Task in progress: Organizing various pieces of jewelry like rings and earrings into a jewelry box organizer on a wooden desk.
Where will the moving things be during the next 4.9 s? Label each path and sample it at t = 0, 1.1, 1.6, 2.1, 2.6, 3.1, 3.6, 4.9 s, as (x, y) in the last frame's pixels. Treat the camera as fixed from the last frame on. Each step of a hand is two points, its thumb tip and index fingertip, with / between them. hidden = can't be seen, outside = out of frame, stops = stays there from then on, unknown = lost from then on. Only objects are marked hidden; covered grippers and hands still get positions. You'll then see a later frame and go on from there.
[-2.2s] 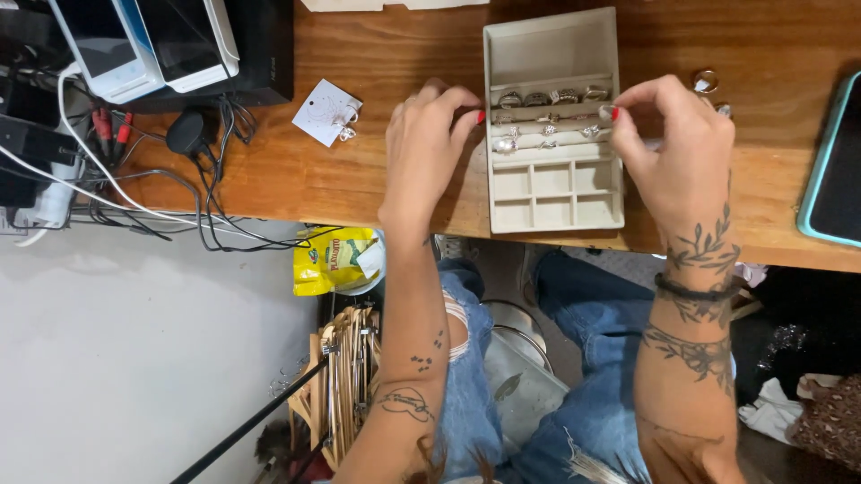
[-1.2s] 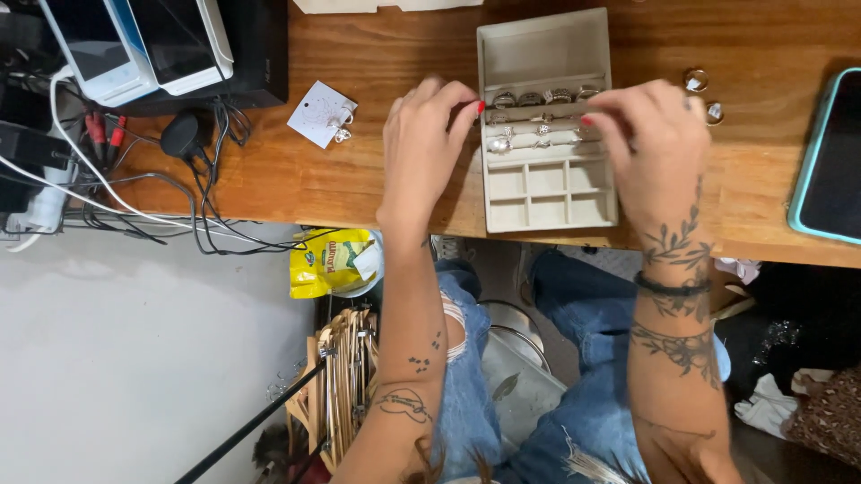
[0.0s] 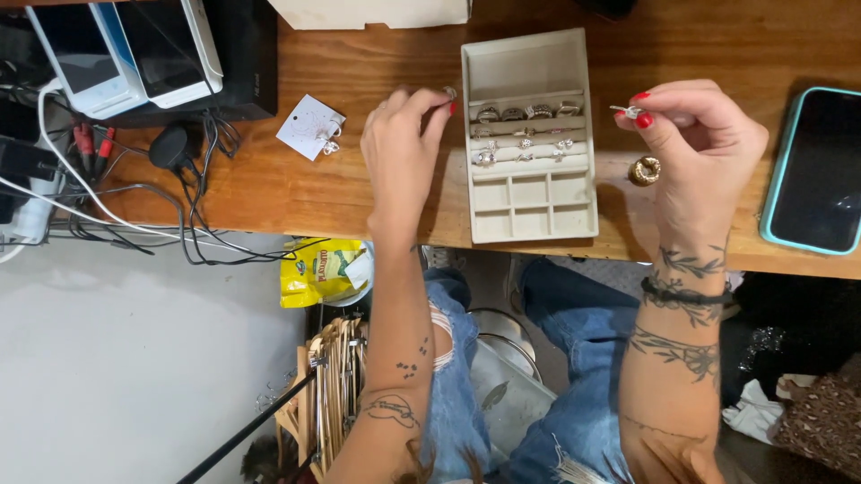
thin ring with small stone: (627, 112) (559, 152) (556, 164) (555, 170) (556, 171) (555, 171) (556, 173) (561, 166)
small silver ring: (449, 93) (499, 150) (495, 164) (493, 171) (492, 170) (493, 172) (492, 171) hidden
left hand: (448, 110)/(444, 103) (498, 151)/(498, 154) (489, 162)/(491, 170) (489, 170)/(485, 179) (481, 164)/(479, 179) (488, 168)/(484, 175) (487, 165)/(482, 169) (488, 160)/(486, 168)
right hand: (627, 106)/(641, 103) (570, 145)/(570, 136) (565, 160)/(563, 155) (563, 167)/(564, 163) (565, 168)/(561, 167) (564, 164)/(560, 166) (560, 169)/(562, 169) (683, 130)/(691, 111)

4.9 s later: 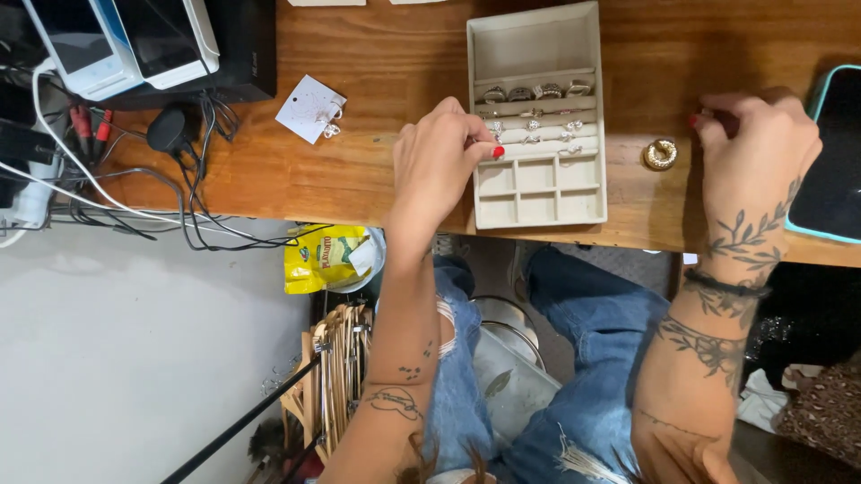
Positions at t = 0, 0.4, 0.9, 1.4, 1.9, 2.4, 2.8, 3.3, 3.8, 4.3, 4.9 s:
beige jewelry organizer box: (537, 117) (537, 117) (537, 117) (537, 117) (537, 117) (537, 117) (537, 117) (537, 117) (537, 117) (534, 116) (514, 133)
ornate silver ring: (700, 116) (592, 121) (520, 151) (514, 152) (512, 156) hidden hidden hidden (492, 163) stops
left hand: (494, 144)/(491, 153) (494, 145)/(494, 155) (492, 147)/(491, 156) (493, 146)/(491, 154) (493, 152)/(490, 157) (485, 149)/(472, 152) (477, 147)/(474, 139) (480, 141)/(476, 139) (471, 136)/(475, 131) (461, 118)/(465, 133) (458, 113)/(450, 95)
right hand: (699, 113)/(709, 92) (604, 111)/(608, 106) (526, 136)/(532, 144) (524, 140)/(528, 148) (535, 146)/(528, 146) (490, 156)/(504, 148) (496, 141)/(509, 144) (493, 134)/(501, 150) (652, 79)/(657, 73) (639, 128)/(602, 108) (741, 126)/(727, 95)

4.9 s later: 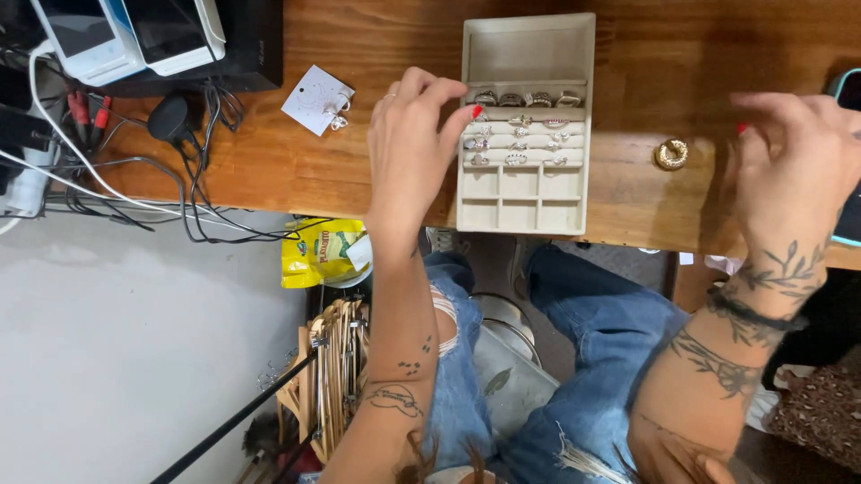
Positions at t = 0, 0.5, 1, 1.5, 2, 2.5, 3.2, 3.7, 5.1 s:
chunky gold ring: (671, 155) (628, 152) (520, 202) (515, 202) (512, 200) (523, 207) (528, 197) (523, 197) (663, 131)
left hand: (471, 110)/(462, 91) (483, 86)/(483, 88) (474, 89)/(474, 90) (466, 87)/(461, 91) (493, 79)/(488, 84) (496, 89)/(491, 90) (485, 83)/(483, 81) (491, 81)/(491, 78) (494, 100)/(496, 89)
right hand: (753, 129)/(740, 98) (621, 174)/(631, 136) (523, 216)/(518, 185) (516, 223)/(520, 186) (513, 217)/(511, 187) (522, 227)/(521, 196) (521, 220)/(524, 189) (513, 218)/(515, 184) (647, 140)/(678, 118)

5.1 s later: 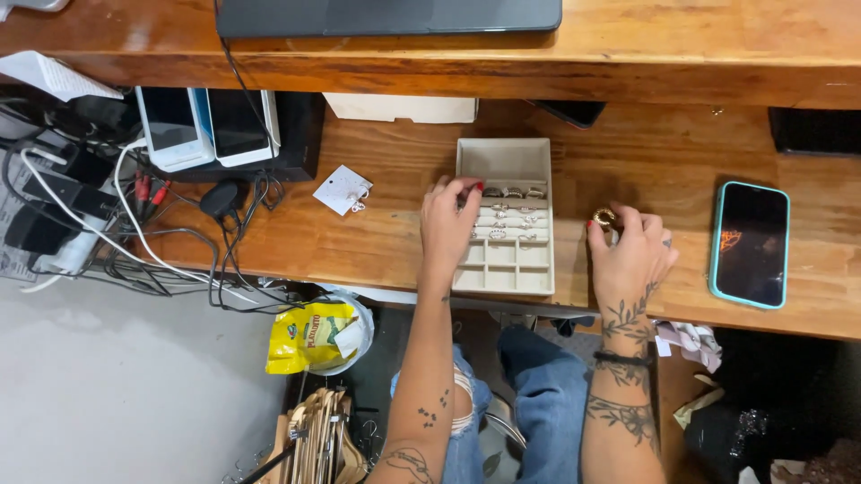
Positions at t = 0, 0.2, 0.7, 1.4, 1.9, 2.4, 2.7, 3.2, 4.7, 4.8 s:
wide polished band ring: (535, 192) (535, 192) (535, 192) (535, 192) (535, 189) (533, 190) (583, 182) stops
dark patterned band ring: (492, 192) (492, 192) (492, 192) (492, 192) (492, 192) (492, 192) (492, 192) (492, 192) (460, 158) (428, 166)
silver band ring: hidden hidden hidden hidden hidden hidden (479, 188) (433, 183) hidden hidden
left hand: (479, 191)/(480, 184) (479, 191)/(480, 183) (483, 189)/(478, 183) (484, 178)/(483, 172) (472, 174)/(466, 181) (485, 183)/(473, 185) (485, 189)/(473, 186) (438, 187)/(428, 189) (464, 165)/(455, 163) (437, 175)/(427, 174)
right hand: (595, 225)/(615, 209) (586, 219)/(608, 191) (541, 201)/(535, 188) (554, 186)/(547, 173) (537, 186)/(533, 177) (536, 190)/(534, 182) (584, 191)/(593, 184) (519, 194)/(515, 182) (529, 196)/(533, 191) (532, 197)/(534, 191)

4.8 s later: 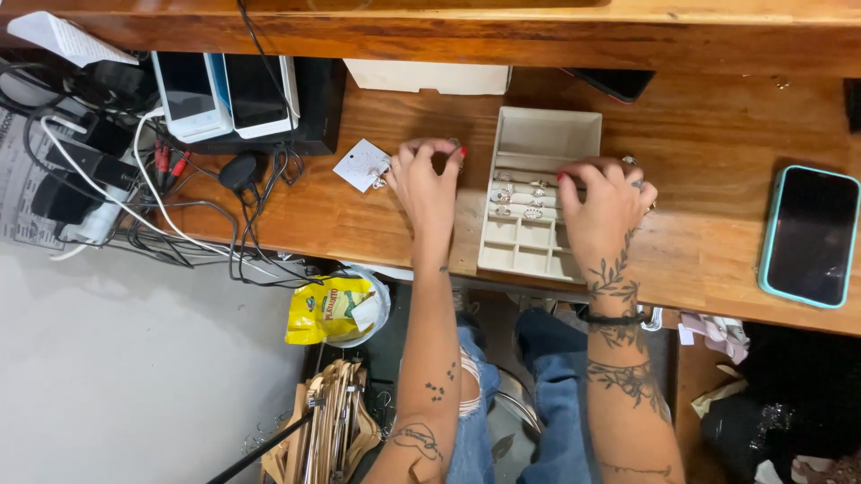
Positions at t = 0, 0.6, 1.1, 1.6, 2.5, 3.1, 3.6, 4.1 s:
thin pinkish jeweled ring: hidden (567, 187) (616, 171) stops
gold ring with stone: (538, 184) (538, 184) (538, 184) (538, 184) (561, 174) (676, 179) stops
left hand: (465, 153)/(454, 152) (501, 178)/(498, 172) (503, 178)/(502, 174) (507, 179)/(505, 175) (477, 176)/(470, 168) (519, 185)/(510, 185) (518, 187)/(509, 194) (487, 160)/(482, 161)
right hand: (565, 179)/(568, 173) (575, 187)/(577, 182) (638, 165)/(644, 168) (564, 184)/(560, 177) (568, 176)/(568, 172) (654, 181)/(672, 163) (570, 197)/(574, 199) (577, 199)/(576, 200)

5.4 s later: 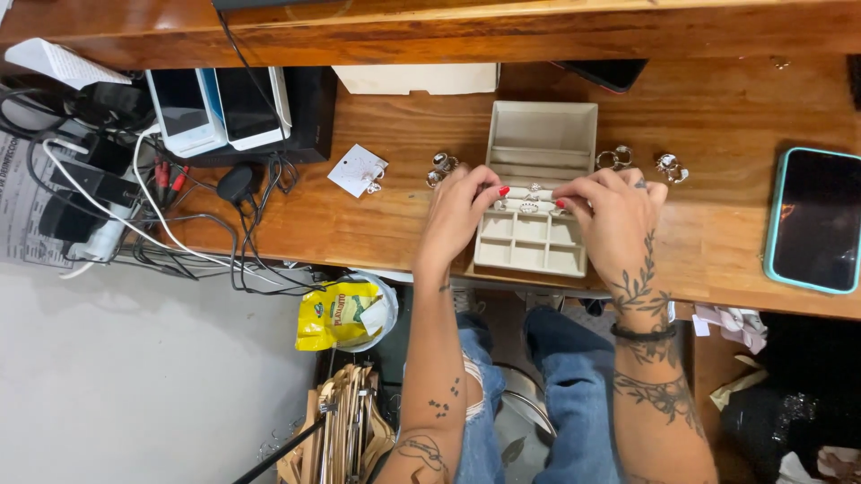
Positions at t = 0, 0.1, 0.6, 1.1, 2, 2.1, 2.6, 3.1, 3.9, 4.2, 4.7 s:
thin ring with small stone: (559, 211) (559, 211) (559, 211) (559, 211) (559, 211) (559, 211) (560, 210) (560, 208) (607, 202) stops
small silver ring: (499, 206) (499, 206) (499, 206) (499, 206) (499, 206) (499, 206) (499, 206) (499, 206) (501, 203) (502, 200) (488, 182)
silver ring with large clear stone: (499, 192) (499, 189) (464, 189) (458, 210) (458, 210) (458, 210) (458, 210) (458, 210) hidden hidden hidden
silver cluster ring: (534, 187) (534, 187) (534, 187) (534, 187) (531, 189) (531, 189) (539, 178) (448, 182) hidden hidden hidden
left hand: (503, 189)/(500, 191) (500, 186)/(497, 190) (465, 171)/(456, 181) (457, 181)/(453, 181) (528, 196)/(524, 195) (529, 195)/(526, 195) (532, 181)/(533, 180) (447, 192)/(445, 191) (498, 207)/(497, 203) (506, 210)/(504, 200) (497, 186)/(485, 181)
right hand: (559, 200)/(558, 197) (558, 202)/(558, 200) (611, 172)/(617, 166) (603, 176)/(597, 175) (609, 191)/(613, 185) (630, 214)/(636, 210) (554, 224)/(557, 214) (565, 209)/(563, 207) (610, 199)/(618, 195) (595, 188)/(590, 174) (526, 204)/(525, 201)

